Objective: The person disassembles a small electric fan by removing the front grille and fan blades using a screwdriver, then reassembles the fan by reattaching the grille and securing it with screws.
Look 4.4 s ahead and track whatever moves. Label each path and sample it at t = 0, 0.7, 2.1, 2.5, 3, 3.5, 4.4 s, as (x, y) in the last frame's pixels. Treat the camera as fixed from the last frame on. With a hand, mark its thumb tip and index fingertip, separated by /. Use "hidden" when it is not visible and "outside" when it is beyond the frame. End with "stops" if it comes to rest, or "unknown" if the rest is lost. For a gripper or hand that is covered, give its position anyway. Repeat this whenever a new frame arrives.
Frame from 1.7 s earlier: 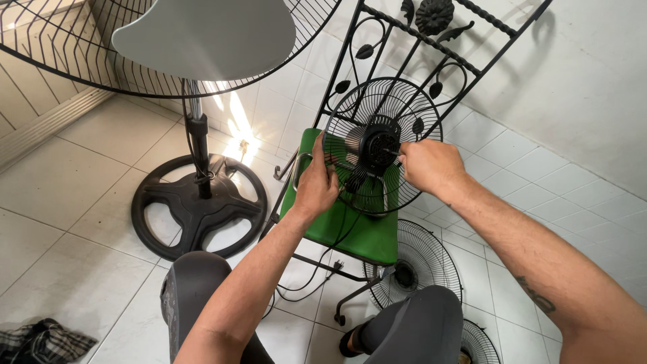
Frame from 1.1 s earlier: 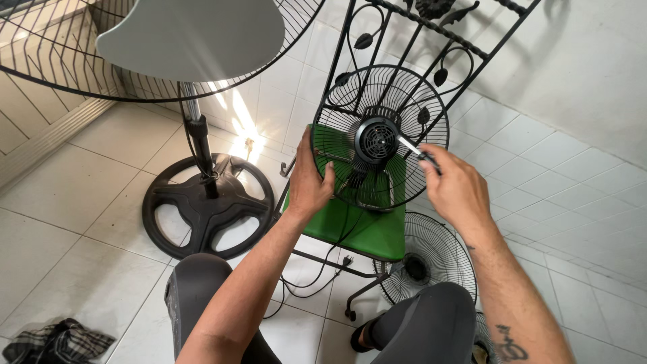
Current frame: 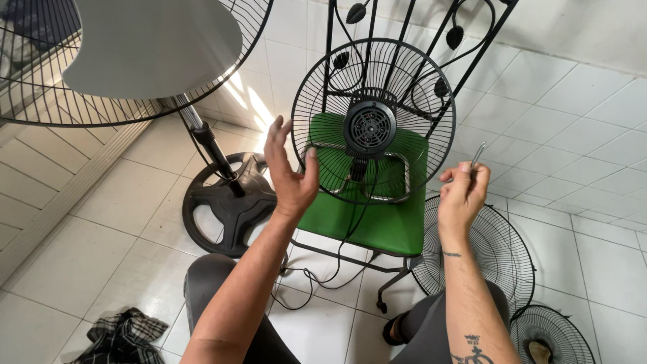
small black table fan: (370, 129) (361, 126) (362, 125) (359, 127) (361, 129) (357, 125) (366, 126)
black-handled screwdriver: (475, 162) (397, 124) (367, 101) (370, 101) (374, 102) (377, 103) (389, 181)
left hand: (310, 152)/(286, 126) (319, 165)/(276, 130) (314, 165)/(291, 130) (312, 167)/(289, 131) (307, 128)/(277, 95) (295, 108)/(290, 88) (357, 166)/(362, 146)
right hand: (460, 165)/(458, 169) (396, 134)/(408, 124) (382, 110)/(388, 103) (388, 112)/(383, 106) (385, 116)/(386, 111) (376, 104)/(384, 102) (386, 188)/(395, 178)

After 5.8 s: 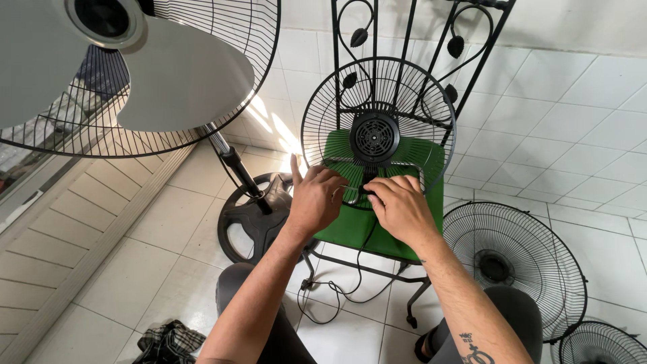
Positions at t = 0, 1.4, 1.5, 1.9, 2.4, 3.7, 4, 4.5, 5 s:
large black wire fan grille: (497, 268) (497, 268) (497, 268) (497, 268) (497, 268) (571, 230) outside (549, 79) (350, 78)
left hand: (341, 189)/(346, 184) (404, 208)/(414, 191) (403, 208)/(416, 192) (421, 220)/(438, 206) (493, 253)/(511, 240) (528, 302)/(536, 285) (625, 278)/(614, 266) (334, 172)/(353, 180) (132, 234)/(159, 225)
right hand: (370, 199)/(368, 188) (436, 201)/(434, 189) (435, 201)/(433, 189) (457, 192)/(456, 182) (533, 244)/(537, 238) (612, 315)/(630, 310) outside outside/(613, 138) (537, 100)/(488, 114)

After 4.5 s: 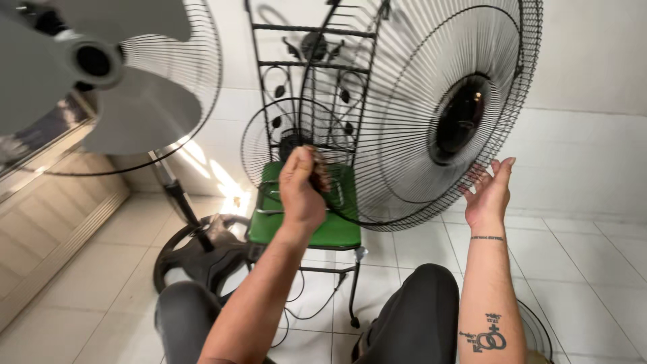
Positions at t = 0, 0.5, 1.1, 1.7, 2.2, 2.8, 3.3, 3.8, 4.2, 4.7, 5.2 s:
large black wire fan grille: (445, 116) (310, 108) (185, 117) (169, 141) (141, 149) (169, 154) (184, 146) (200, 149) (168, 174) (173, 180) (146, 184)
left hand: (301, 149)/(314, 158) (146, 185)/(168, 181) (30, 236)/(67, 235) outside/(0, 152) outside/(23, 188) (13, 206)/(84, 210) outside/(54, 223) outside/(23, 197) (8, 133)/(17, 148) (15, 160)/(22, 204) outside
right hand: (513, 161)/(494, 162) (434, 124)/(408, 134) (329, 96)/(320, 111) (298, 49)/(297, 66) (249, 17)/(254, 43) (257, 24)/(267, 50) (273, 50)/(274, 62) (273, 49)/(277, 70) (235, 57)/(247, 70) (229, 62)/(243, 74) (194, 49)/(210, 63)

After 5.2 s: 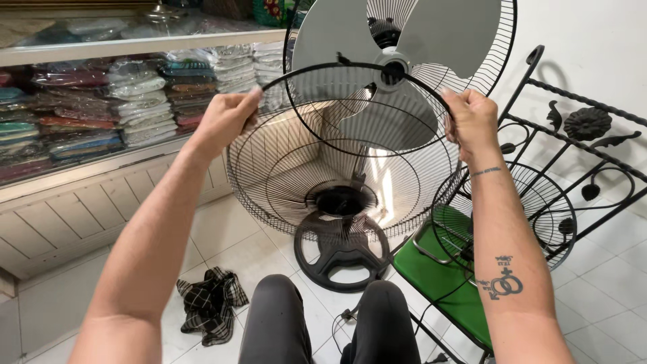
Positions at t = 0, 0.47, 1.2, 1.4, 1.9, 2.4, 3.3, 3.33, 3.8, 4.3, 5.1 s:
large black wire fan grille: (342, 182) (339, 160) (362, 106) (370, 96) (388, 84) (385, 86) stops
left hand: (256, 91)/(250, 121) (207, 122)/(222, 145) (252, 140)/(271, 144) (263, 112)/(262, 106) (300, 110)/(284, 106) (300, 113)/(283, 112) (302, 120)/(285, 118) (303, 120)/(284, 118) (308, 120)/(281, 110) (299, 75)/(262, 60) (322, 33)/outside
right hand: (448, 90)/(454, 106) (501, 128)/(483, 126) (483, 138)/(480, 134) (502, 108)/(499, 109) (518, 72)/(510, 74) (509, 68)/(507, 68) (504, 73)/(507, 69) (504, 74)/(506, 69) (505, 73)/(507, 70) (497, 69)/(509, 62) (493, 53)/(521, 39)

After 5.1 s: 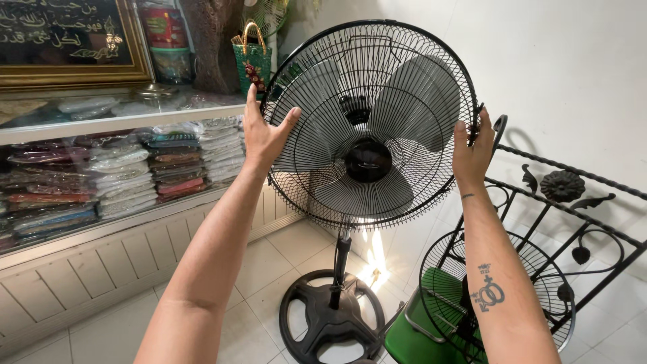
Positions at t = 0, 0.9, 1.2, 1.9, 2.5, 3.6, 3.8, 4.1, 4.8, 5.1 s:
left hand: (301, 112)/(250, 85) (284, 99)/(262, 100) (282, 126)/(250, 111) (290, 179)/(268, 175) (299, 203)/(280, 203) outside outside outside outside outside
right hand: (459, 123)/(483, 110) (462, 123)/(480, 107) (453, 151)/(482, 140) (447, 189)/(448, 186) (433, 201)/(449, 197) outside outside outside outside outside

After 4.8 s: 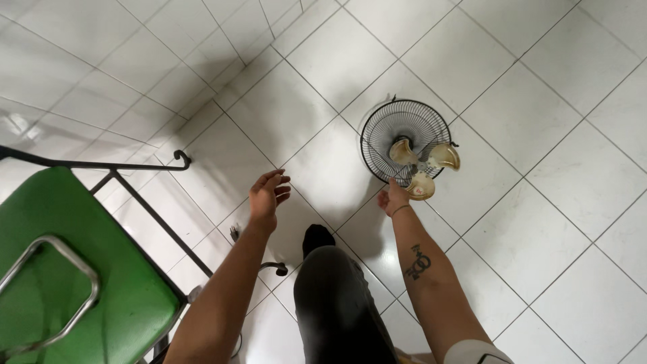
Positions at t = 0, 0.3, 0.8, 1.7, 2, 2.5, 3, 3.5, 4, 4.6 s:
small black wire fan grille: (405, 142) (408, 128) (350, 132) (313, 150) stops
yellowed three-blade fan propeller: (423, 167) (423, 167) (423, 167) (306, 145) (307, 145) (275, 149) (121, 338) outside outside (38, 362)
left hand: (278, 177)/(283, 173) (280, 179)/(285, 174) (285, 187)/(291, 183) (288, 193)/(291, 186) (291, 186)/(294, 180) (272, 181)/(253, 159) (221, 258)/(233, 232) (187, 290)/(197, 271) (208, 290)/(211, 269) (137, 255)/(105, 239)
right hand: (391, 178)/(388, 186) (394, 169)/(393, 170) (369, 173)/(370, 174) (329, 168)/(327, 142) (333, 161)/(332, 148) (324, 141)/(314, 137) (238, 225)/(232, 224) (196, 278)/(187, 268) (212, 296)/(206, 279) (209, 237)/(194, 221)

